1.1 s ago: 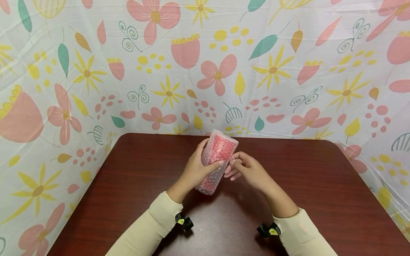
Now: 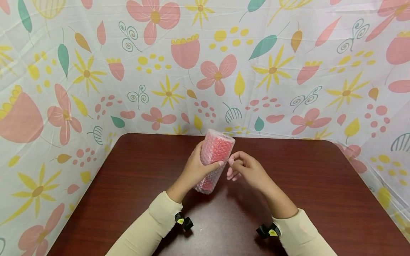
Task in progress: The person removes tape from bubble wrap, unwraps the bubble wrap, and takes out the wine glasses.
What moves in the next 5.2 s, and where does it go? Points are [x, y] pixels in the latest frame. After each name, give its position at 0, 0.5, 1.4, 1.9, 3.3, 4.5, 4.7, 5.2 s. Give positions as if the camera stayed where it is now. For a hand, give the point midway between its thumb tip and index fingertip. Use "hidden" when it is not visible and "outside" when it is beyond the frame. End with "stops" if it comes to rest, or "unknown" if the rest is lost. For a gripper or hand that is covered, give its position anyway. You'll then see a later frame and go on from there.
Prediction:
right hand: [237, 162] [234, 165] [233, 164] [232, 166] [229, 167] stops

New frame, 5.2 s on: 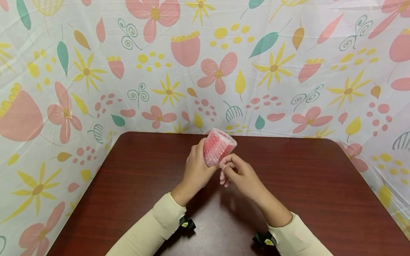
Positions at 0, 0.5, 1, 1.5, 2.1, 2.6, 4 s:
right hand: [227, 166] [226, 168] [225, 169] [225, 169] [223, 169] [225, 168] [230, 158]

